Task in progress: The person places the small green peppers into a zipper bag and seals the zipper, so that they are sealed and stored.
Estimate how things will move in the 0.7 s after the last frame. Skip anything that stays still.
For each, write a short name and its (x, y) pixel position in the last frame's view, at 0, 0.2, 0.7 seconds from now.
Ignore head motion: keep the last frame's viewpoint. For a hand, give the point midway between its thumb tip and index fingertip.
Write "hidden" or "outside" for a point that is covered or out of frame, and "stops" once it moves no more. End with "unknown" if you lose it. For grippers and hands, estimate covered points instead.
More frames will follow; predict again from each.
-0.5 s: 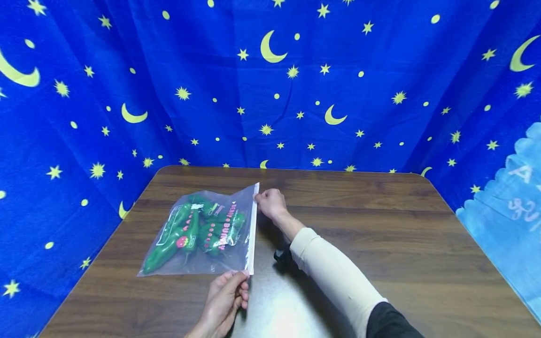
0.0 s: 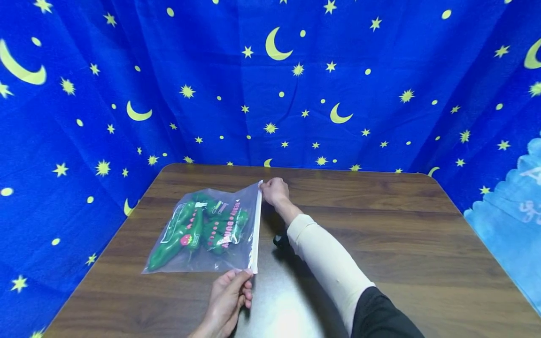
left hand: (249, 275) (248, 275) (246, 262)
right hand: (260, 189) (260, 186) (259, 177)

